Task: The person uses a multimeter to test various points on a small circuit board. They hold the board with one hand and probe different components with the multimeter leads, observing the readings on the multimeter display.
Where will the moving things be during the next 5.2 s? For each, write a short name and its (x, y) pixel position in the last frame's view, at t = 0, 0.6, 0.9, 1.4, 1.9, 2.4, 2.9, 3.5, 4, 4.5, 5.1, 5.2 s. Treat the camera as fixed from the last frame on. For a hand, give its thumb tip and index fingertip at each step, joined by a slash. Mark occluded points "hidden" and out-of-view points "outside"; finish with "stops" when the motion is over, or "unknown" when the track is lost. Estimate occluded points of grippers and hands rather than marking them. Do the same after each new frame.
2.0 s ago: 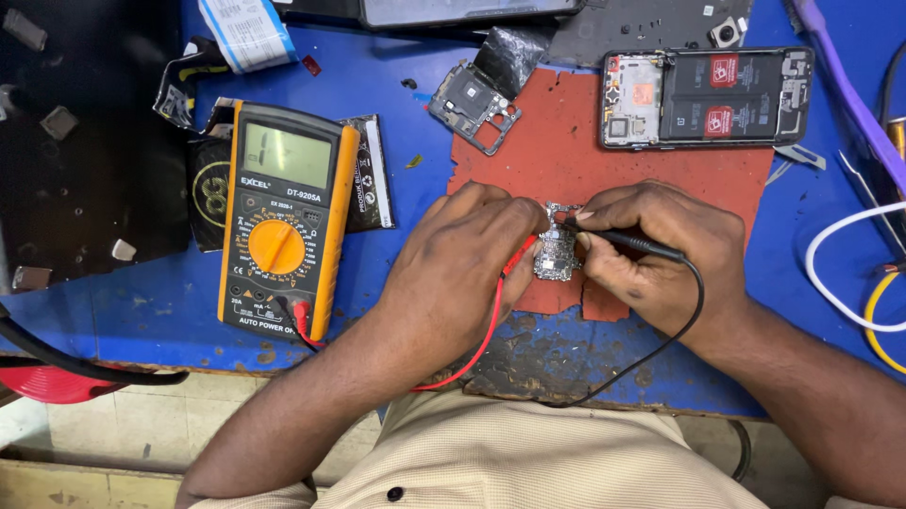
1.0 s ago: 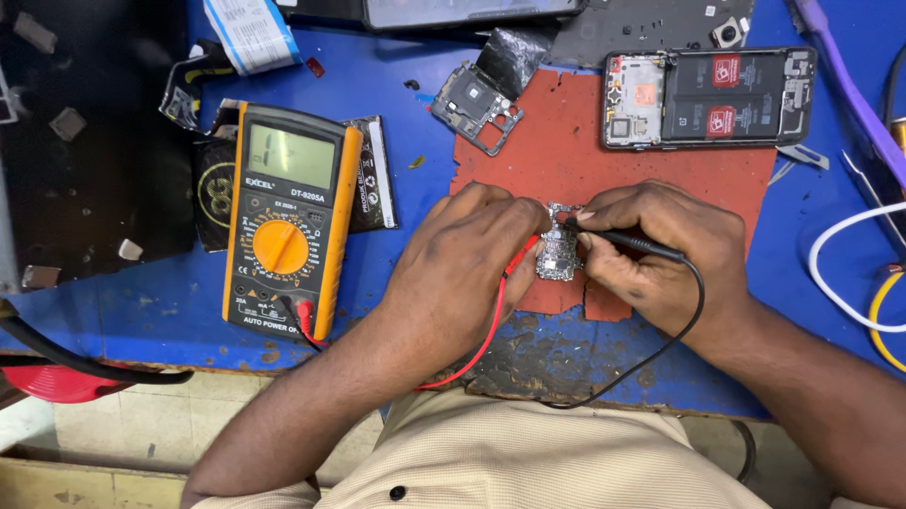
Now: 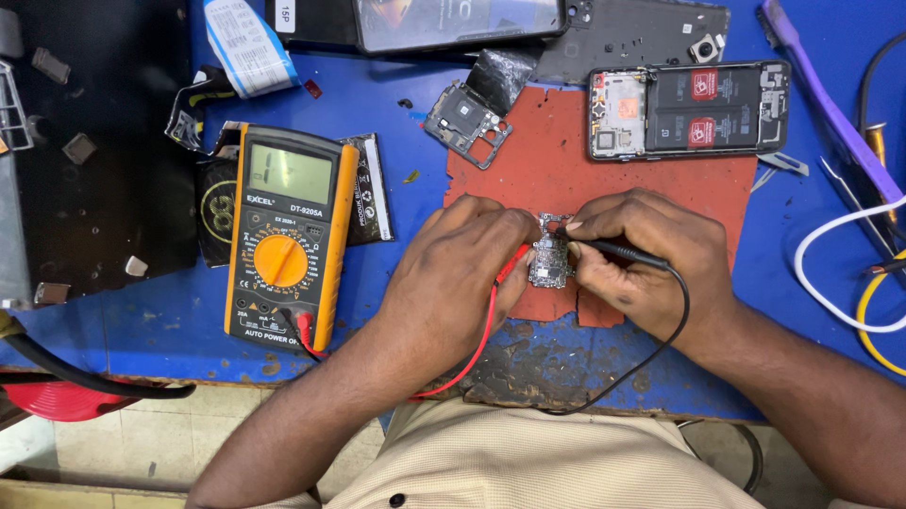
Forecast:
black multimeter probe: (612, 249) (614, 249) (615, 251) (615, 251) (616, 252) (617, 254) (616, 254) (626, 260) (620, 261) stops
right hand: (574, 249)/(587, 234) (574, 248)/(589, 228) (574, 249)/(595, 234) (575, 250)/(595, 235) (574, 251)/(596, 237) (574, 253)/(593, 237) (575, 252)/(593, 236) (580, 256)/(603, 244) stops

